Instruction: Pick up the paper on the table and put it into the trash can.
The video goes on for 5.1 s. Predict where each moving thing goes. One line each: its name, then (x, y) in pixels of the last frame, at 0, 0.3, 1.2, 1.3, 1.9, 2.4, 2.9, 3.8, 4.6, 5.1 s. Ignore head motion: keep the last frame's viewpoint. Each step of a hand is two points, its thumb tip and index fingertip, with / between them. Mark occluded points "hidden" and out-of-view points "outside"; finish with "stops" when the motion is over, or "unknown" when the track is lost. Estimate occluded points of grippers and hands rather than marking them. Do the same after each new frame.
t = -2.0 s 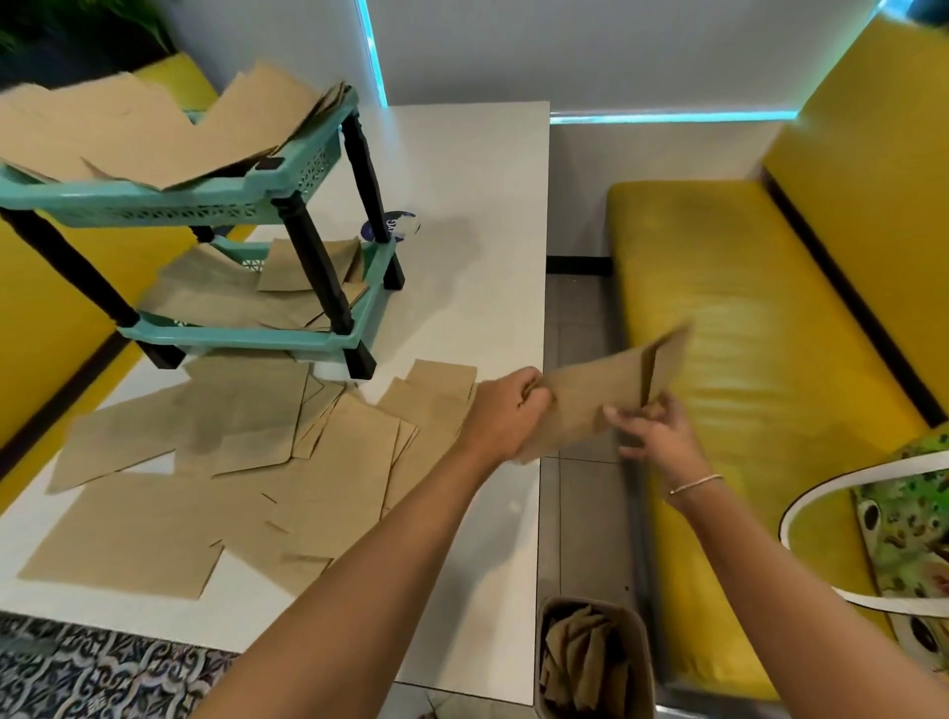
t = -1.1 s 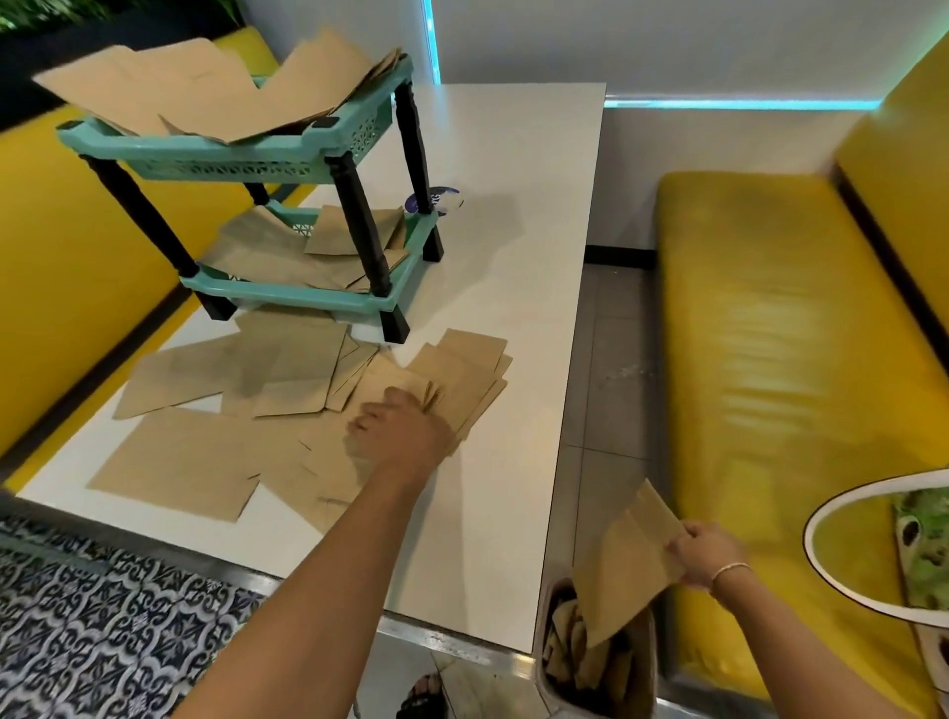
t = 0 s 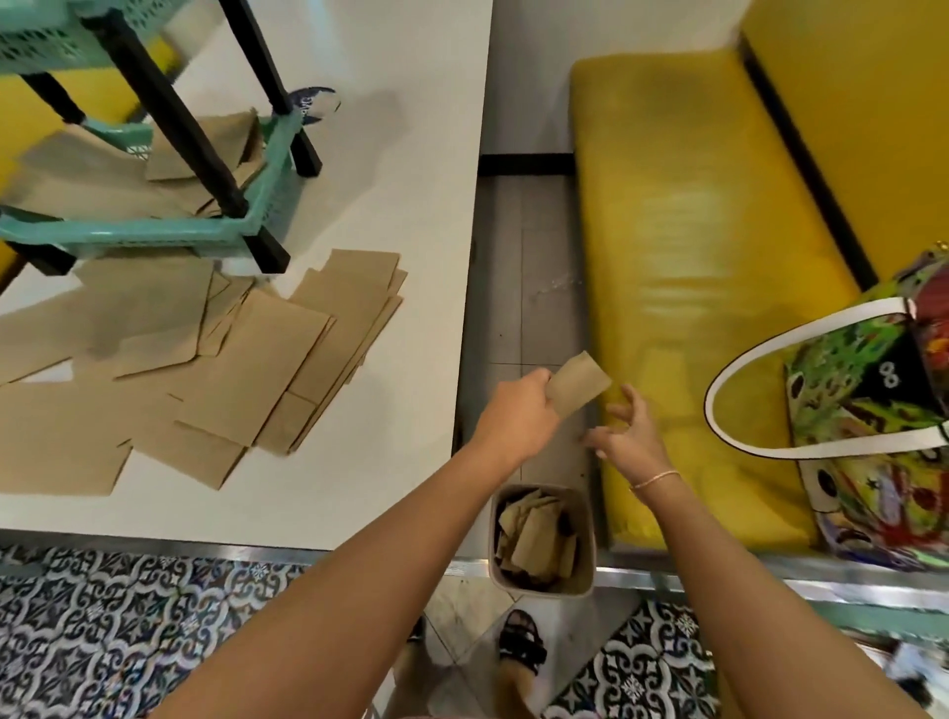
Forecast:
brown paper bag: (572, 385) (571, 471) (491, 560) hidden hidden hidden hidden hidden hidden hidden
brown paper bag: (255, 366) (255, 366) (255, 366) (255, 366) (287, 341) (335, 405) (351, 395) (583, 532) (571, 565) hidden
brown paper bag: (145, 314) (145, 314) (145, 314) (145, 314) (145, 314) (145, 314) (108, 296) (545, 398) (584, 473) (562, 557)
left hand: (557, 397)/(557, 388) (554, 448)/(560, 419) (380, 341)/(378, 304) (321, 340)/(311, 318) (296, 387)/(256, 339) (203, 348)/(170, 310) (137, 287)/(161, 300) (531, 371)/(524, 380) (550, 428)/(543, 399) (522, 393)/(518, 351)
right hand: (571, 436)/(614, 386) (594, 468)/(597, 480) (514, 407)/(520, 402) (497, 382)/(501, 376) (328, 331)/(360, 315) (365, 354)/(377, 349) (400, 345)/(401, 337) (608, 533)/(619, 522) (602, 503)/(609, 484) (568, 534)/(585, 534)

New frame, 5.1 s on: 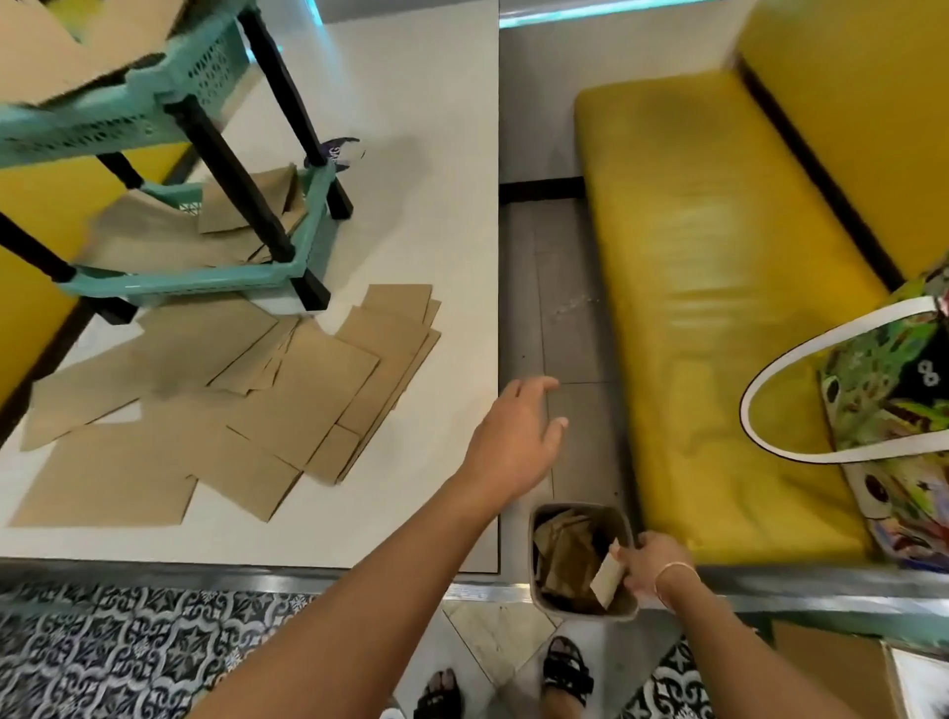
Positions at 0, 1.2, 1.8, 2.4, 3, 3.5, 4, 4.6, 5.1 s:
brown paper bag: (308, 391) (331, 376) (407, 355) (429, 354) (651, 453) (604, 566) hidden hidden hidden
brown paper bag: (200, 341) (200, 341) (193, 339) (228, 319) (593, 309) (603, 390) (632, 418) (593, 548) (518, 592)
left hand: (563, 410)/(556, 370) (338, 353)/(348, 364) (242, 363)/(230, 352) (246, 311)/(252, 317) (575, 293)/(585, 270) (581, 382)/(581, 365) (568, 381)/(555, 358) (526, 377)/(527, 341) (314, 366)/(302, 349)
right hand: (613, 551)/(630, 550) (392, 365)/(434, 294) (452, 331)/(458, 318) (492, 327)/(493, 317) (709, 457)/(700, 438) (622, 521)/(640, 504) (658, 462)/(657, 454) (604, 539)/(609, 531) (521, 410)/(521, 401)

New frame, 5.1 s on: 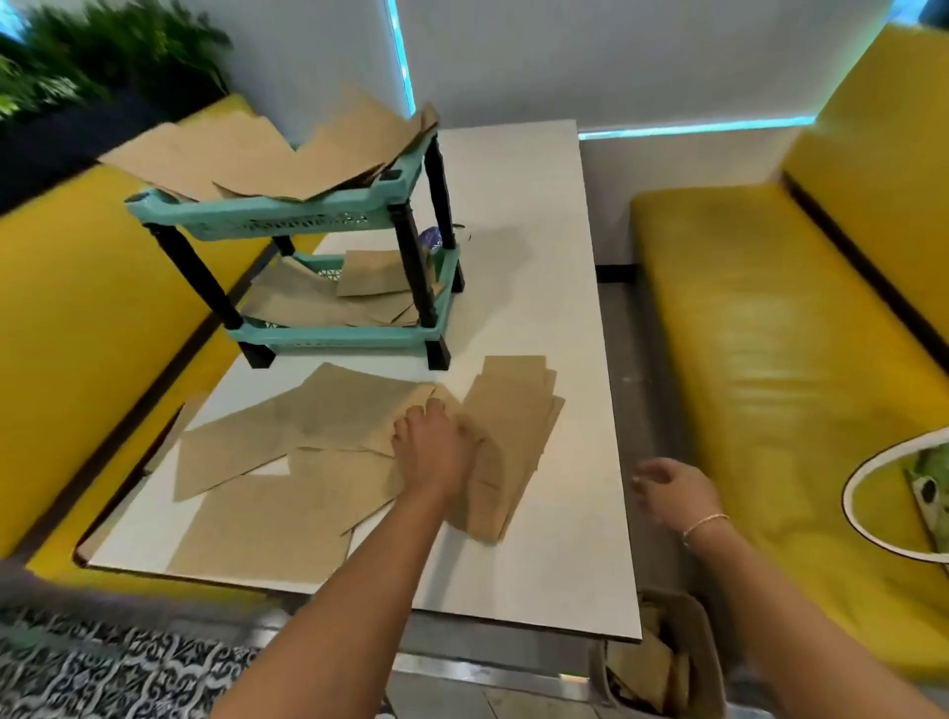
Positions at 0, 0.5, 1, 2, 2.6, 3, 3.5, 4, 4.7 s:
brown paper bag: (356, 409) (356, 409) (350, 407) (490, 379) (564, 442) (689, 414) (752, 619) (726, 667) hidden
brown paper bag: hidden hidden hidden (310, 413) (354, 411) (561, 347) (760, 383) (704, 438) (752, 646)
left hand: (457, 420)/(441, 404) (392, 434)/(377, 439) (395, 429)/(371, 448) (448, 409)/(449, 395) (398, 420)/(399, 420) (548, 342)/(545, 342) (735, 397)/(741, 380) (674, 421)/(684, 413) (687, 468)/(671, 441)
right hand: (638, 479)/(633, 470) (605, 466)/(604, 454) (562, 445)/(557, 439) (491, 396)/(517, 373) (615, 440)/(623, 422) (758, 440)/(756, 421) (791, 609)/(781, 599) (713, 567)/(728, 561) (803, 655)/(789, 647)

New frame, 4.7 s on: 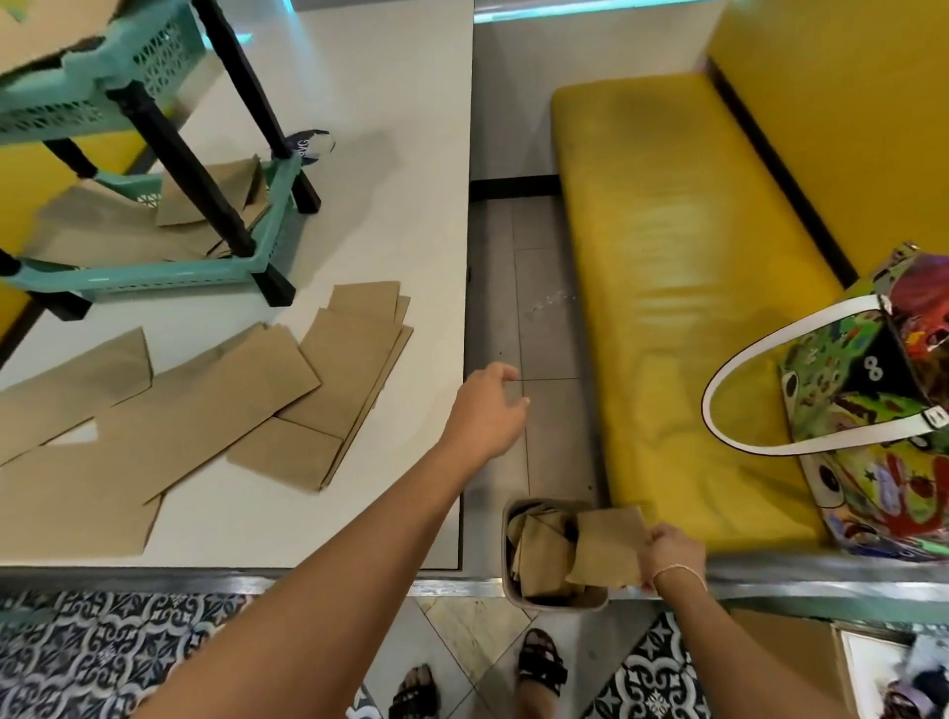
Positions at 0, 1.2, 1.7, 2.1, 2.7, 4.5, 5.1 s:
brown paper bag: (205, 412) (191, 408) (290, 383) (384, 365) (586, 394) hidden hidden
brown paper bag: (175, 385) (175, 385) (175, 385) (202, 383) (319, 288) (591, 543) (539, 578)
left hand: (526, 392)/(517, 364) (239, 419)/(251, 400) (280, 352)/(299, 351) (288, 392)/(238, 350) (360, 303)/(338, 287) (526, 391)/(530, 356) (368, 398)/(345, 380)
right hand: (655, 549)/(646, 543) (452, 387)/(454, 375) (350, 363)/(352, 367) (457, 351)/(468, 344) (640, 413)/(643, 404) (619, 534)/(620, 535) (529, 437)/(536, 434)

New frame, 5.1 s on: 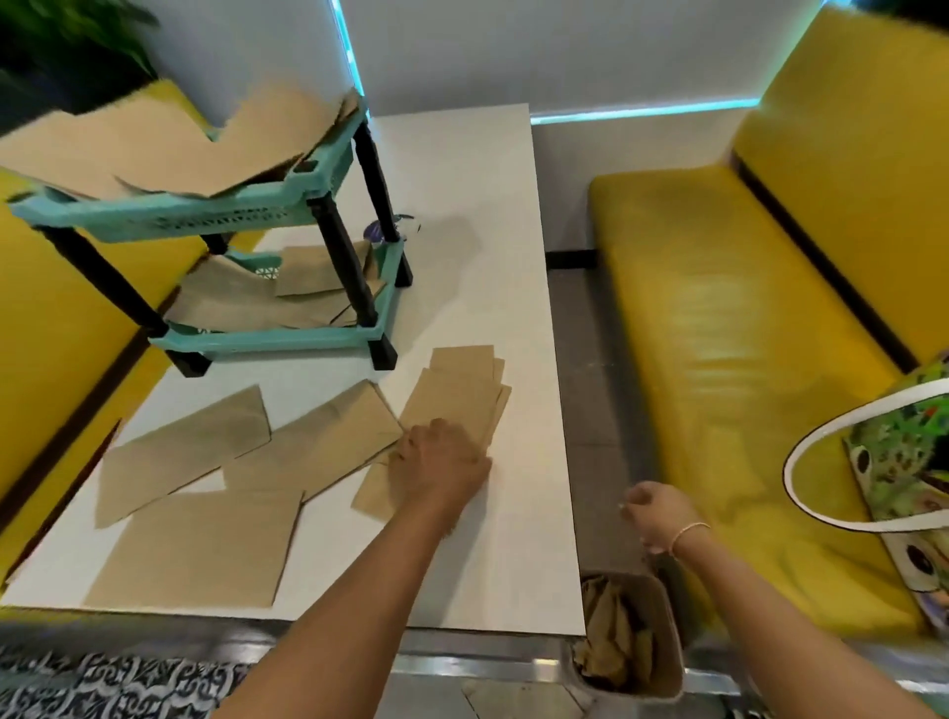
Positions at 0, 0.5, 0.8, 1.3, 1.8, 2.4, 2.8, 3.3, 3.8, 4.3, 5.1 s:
brown paper bag: (437, 430) (437, 430) (436, 434) (427, 432) (510, 367) (579, 395) (620, 396) (570, 405) (594, 388) (597, 389) (711, 446)
brown paper bag: hidden hidden hidden (396, 473) (396, 473) (396, 473) (427, 440) (434, 445) (461, 375) (520, 365) (729, 366)
left hand: (475, 460)/(451, 442) (476, 478)/(456, 444) (466, 477)/(450, 439) (426, 440)/(431, 443) (507, 344)/(519, 373) (473, 482)/(456, 434) (463, 444)/(461, 430) (503, 437)/(461, 419) (448, 388)/(452, 388) (448, 382)/(451, 380) (625, 366)/(610, 346)
right hand: (621, 504)/(624, 501) (607, 470)/(603, 465) (589, 460)/(587, 454) (538, 463)/(544, 447) (542, 402)/(542, 392) (619, 424)/(621, 415) (668, 420)/(661, 418) (599, 413)/(597, 409) (634, 402)/(633, 393) (638, 396)/(630, 396) (747, 459)/(741, 464)

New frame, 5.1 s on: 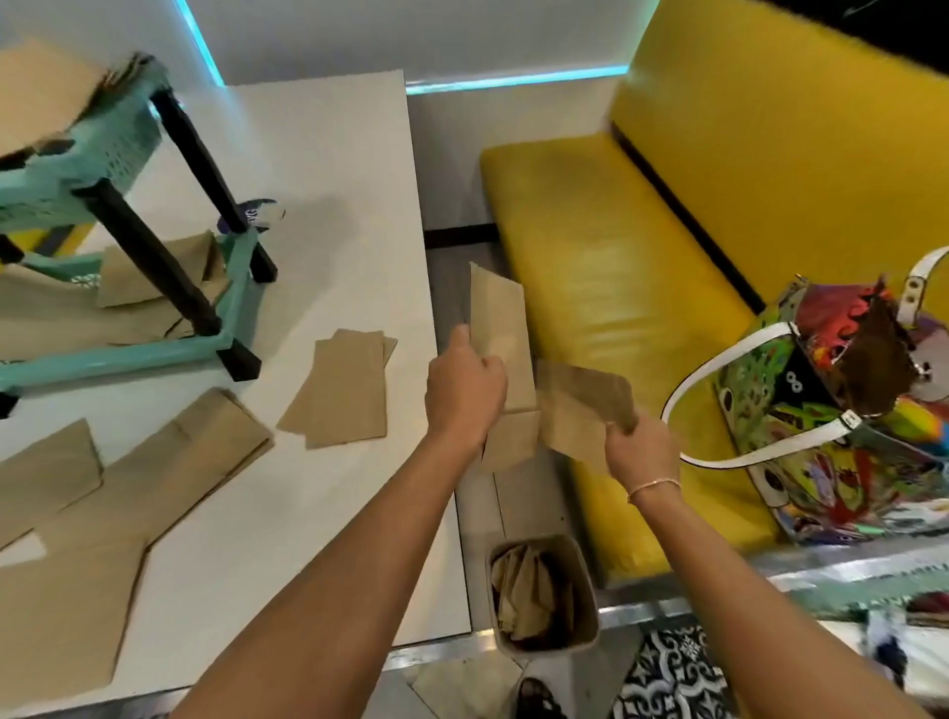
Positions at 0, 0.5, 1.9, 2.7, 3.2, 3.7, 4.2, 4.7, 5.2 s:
brown paper bag: (584, 414) (572, 570) hidden hidden hidden hidden hidden hidden hidden
brown paper bag: (503, 363) (543, 440) hidden hidden hidden hidden hidden hidden hidden
small brown paper bag: (347, 388) (347, 388) (343, 373) (435, 380) (500, 422) (567, 507) (578, 575) hidden hidden
small brown paper bag: (304, 403) (304, 403) (304, 403) (304, 403) (371, 404) (407, 402) (475, 396) (548, 500) (576, 542)
left hand: (487, 348)/(474, 327) (506, 454)/(503, 435) (386, 412)/(352, 417) (403, 406)/(402, 401) (385, 423)/(326, 394) (393, 410)/(378, 422) (458, 417)/(457, 393) (515, 496)/(544, 491) (513, 498)/(530, 505)
right hand: (617, 421)/(614, 426) (575, 554)/(581, 553) (529, 468)/(528, 455) (445, 355)/(477, 338) (551, 388)/(542, 382) (599, 484)/(594, 488) (593, 552)/(595, 552) (564, 507)/(580, 476) (591, 520)/(575, 509)

